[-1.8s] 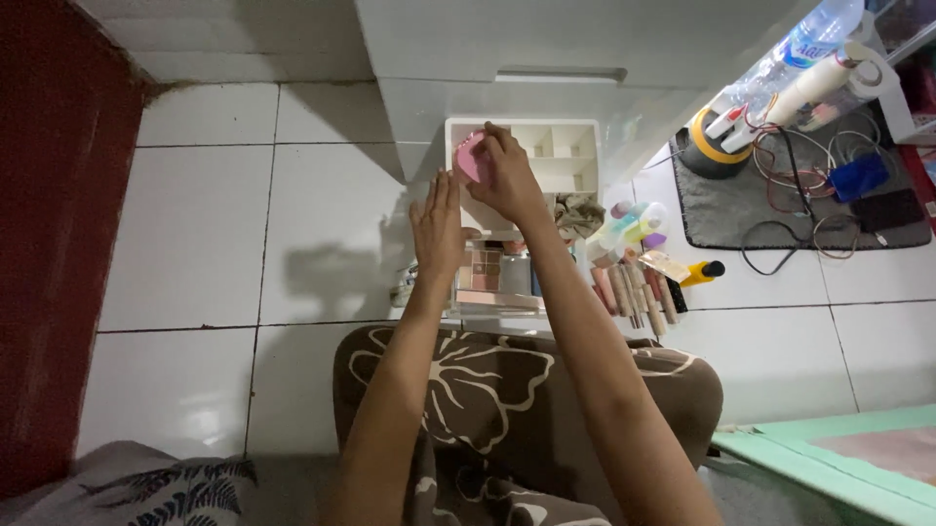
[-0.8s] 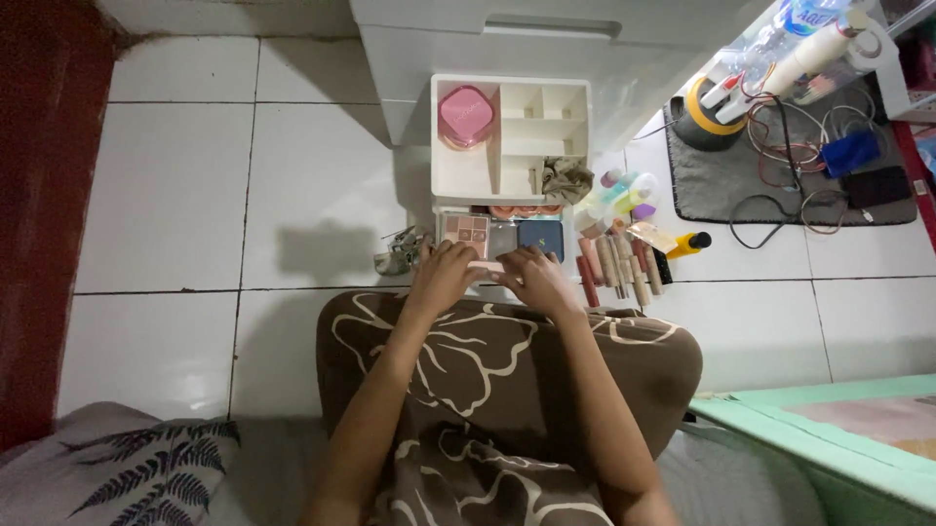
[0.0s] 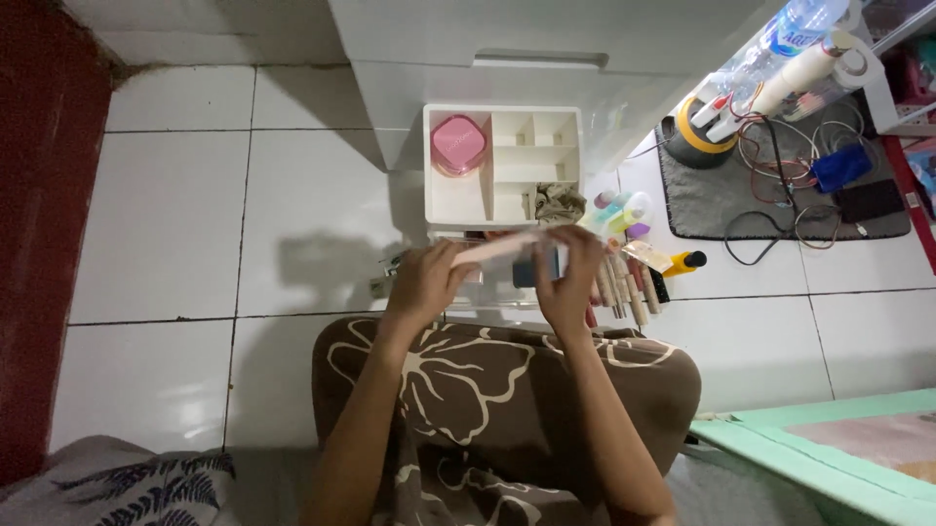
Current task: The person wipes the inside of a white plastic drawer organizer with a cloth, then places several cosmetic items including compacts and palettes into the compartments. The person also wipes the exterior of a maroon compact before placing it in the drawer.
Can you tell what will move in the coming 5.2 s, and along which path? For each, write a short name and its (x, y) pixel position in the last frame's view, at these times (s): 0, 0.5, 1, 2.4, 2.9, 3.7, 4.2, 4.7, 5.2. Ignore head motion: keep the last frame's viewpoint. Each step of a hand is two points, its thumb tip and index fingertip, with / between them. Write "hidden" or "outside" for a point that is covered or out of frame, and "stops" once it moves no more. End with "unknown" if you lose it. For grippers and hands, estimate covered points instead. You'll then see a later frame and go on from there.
long pale pink palette: (500, 247) (562, 165) (565, 94) (555, 102) stops
square eyeshadow palette: (468, 270) (468, 270) (468, 270) (468, 272) (471, 204) (458, 184) (469, 195) stops
navy blue compact: (531, 270) (531, 270) (531, 270) (507, 275) (508, 274) (497, 254) (515, 253) (485, 159) (456, 131)
left hand: (471, 268)/(462, 256) (503, 204)/(497, 165) (474, 198)/(435, 139) (456, 299)/(468, 240) (477, 242)/(458, 175) (487, 198)/(440, 175) (463, 211)/(476, 167) (446, 203)/(434, 148) (446, 197)/(432, 135)
right hand: (535, 245)/(544, 234) (551, 178)/(606, 157) (563, 110)/(598, 79) (493, 296)/(519, 263) (495, 298)/(523, 249) (483, 281)/(501, 221) (494, 275)/(521, 221) (463, 180)/(496, 146) (457, 152)/(457, 126)

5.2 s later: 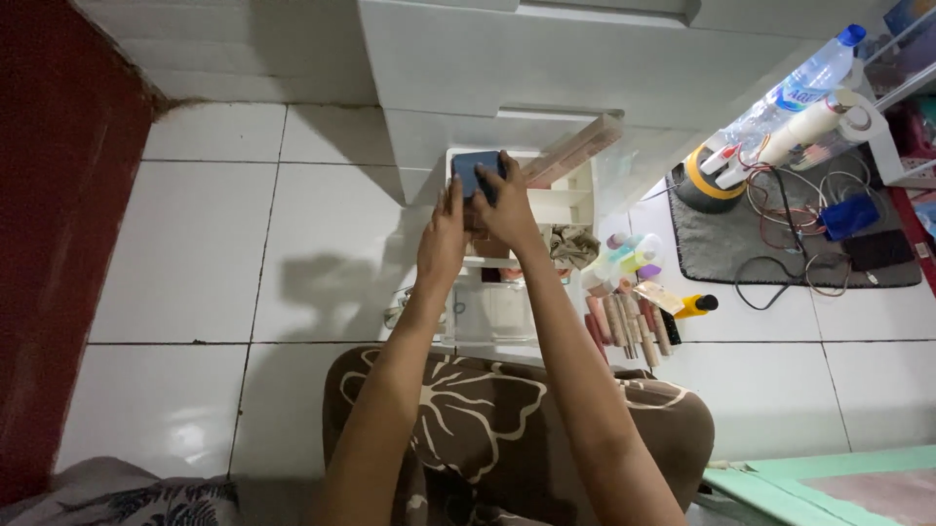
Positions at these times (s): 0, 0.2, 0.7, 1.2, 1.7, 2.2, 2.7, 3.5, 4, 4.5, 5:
orange palette with rings: (532, 276) (532, 276) (532, 276) (517, 276) (512, 294) (522, 306) (538, 171) (546, 187) (538, 190) stops
teal green palette: hidden hidden hidden hidden (519, 278) (548, 240) (590, 186) (578, 191) stops
maroon rectangular compact: hidden hidden hidden hidden hidden hidden (525, 296) (525, 296) (527, 296) (521, 302) (503, 287)
beige wiping cloth: (573, 245) (573, 245) (573, 245) (573, 245) (573, 245) (573, 245) (573, 245) (573, 245) (567, 246) (574, 243) (568, 288)
left hand: (464, 234)/(455, 176) (470, 231)/(458, 176) (475, 253)/(467, 228) (500, 310)/(497, 262) (493, 310)/(491, 280) (519, 327)/(519, 291) (530, 197)/(528, 184) (527, 208)/(525, 186) (518, 297)/(519, 279) (507, 315)/(501, 283) (503, 303)/(498, 287)
right hand: (477, 191)/(478, 167) (477, 182)/(476, 161) (558, 252)/(556, 248) (539, 304)/(541, 269) (530, 313)/(535, 280) (538, 320)/(528, 288) (609, 181)/(629, 161) (588, 191)/(612, 174) (543, 266)/(565, 240) (588, 248)/(590, 234) (592, 275)/(581, 270)

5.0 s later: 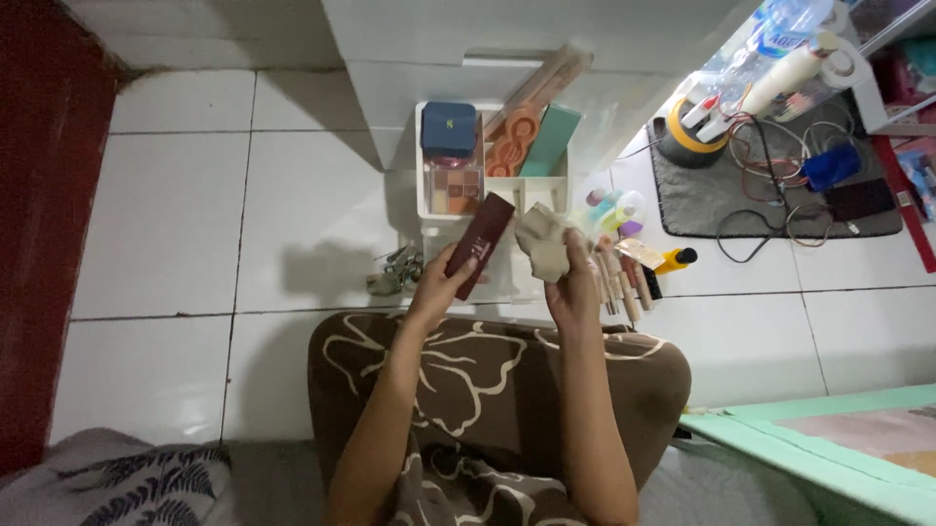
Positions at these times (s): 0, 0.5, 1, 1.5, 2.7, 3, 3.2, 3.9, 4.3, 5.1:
maroon rectangular compact: (480, 244) (485, 264) (478, 284) (460, 311) (472, 314) (485, 288) (458, 322) (470, 317) (501, 280) (479, 320)
beige wiping cloth: (544, 241) (467, 302) (475, 286) (496, 272) (511, 277) (450, 328) (491, 291) (510, 280) (465, 316) (515, 278)
left hand: (480, 260)/(476, 245) (445, 285)/(466, 281) (443, 295)/(462, 287) (433, 302)/(449, 297) (436, 307)/(453, 307) (431, 300)/(450, 302) (438, 309)/(451, 302) (437, 309)/(454, 306) (447, 306)/(462, 302) (449, 314)/(465, 312)
right hand: (567, 227)/(557, 223) (465, 334)/(445, 305) (457, 319)/(442, 284) (473, 306)/(473, 271) (496, 303)/(498, 264) (443, 368)/(425, 337) (479, 316)/(467, 282) (495, 308)/(490, 273) (459, 349)/(446, 316) (503, 304)/(501, 268)

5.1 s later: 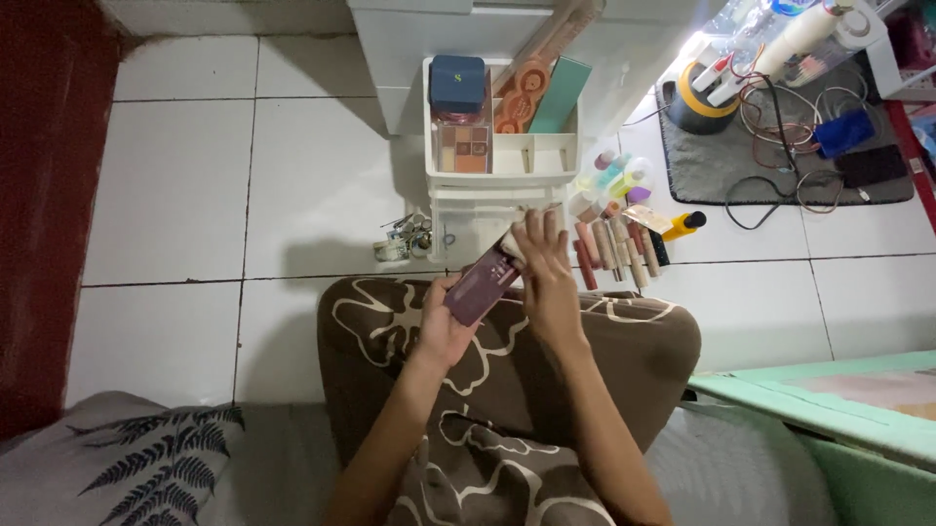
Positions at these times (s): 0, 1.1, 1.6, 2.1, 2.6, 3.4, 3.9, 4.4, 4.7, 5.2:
maroon rectangular compact: (490, 278) (515, 249) (502, 251) (494, 267) (523, 228) (482, 293) (487, 283) (512, 241) (484, 302) (494, 296)
beige wiping cloth: (526, 234) (497, 264) (468, 288) (587, 237) (496, 254) (517, 231) (530, 214) (483, 282) (508, 243) (540, 226)
left hand: (460, 272)/(475, 271) (466, 268)/(478, 268) (450, 269)/(462, 268) (460, 277)/(495, 270) (472, 273)/(493, 277) (479, 276)/(493, 268) (481, 270)/(493, 262) (474, 264)/(490, 272) (486, 272)/(495, 263) (494, 275)/(502, 274)
right hand: (515, 260)/(513, 223) (491, 293)/(474, 264) (461, 325)/(441, 295) (625, 240)/(603, 245) (493, 300)/(472, 270) (505, 276)/(492, 242) (518, 262)/(499, 232) (482, 318)/(460, 291) (502, 285)/(487, 253) (522, 271)/(511, 239)

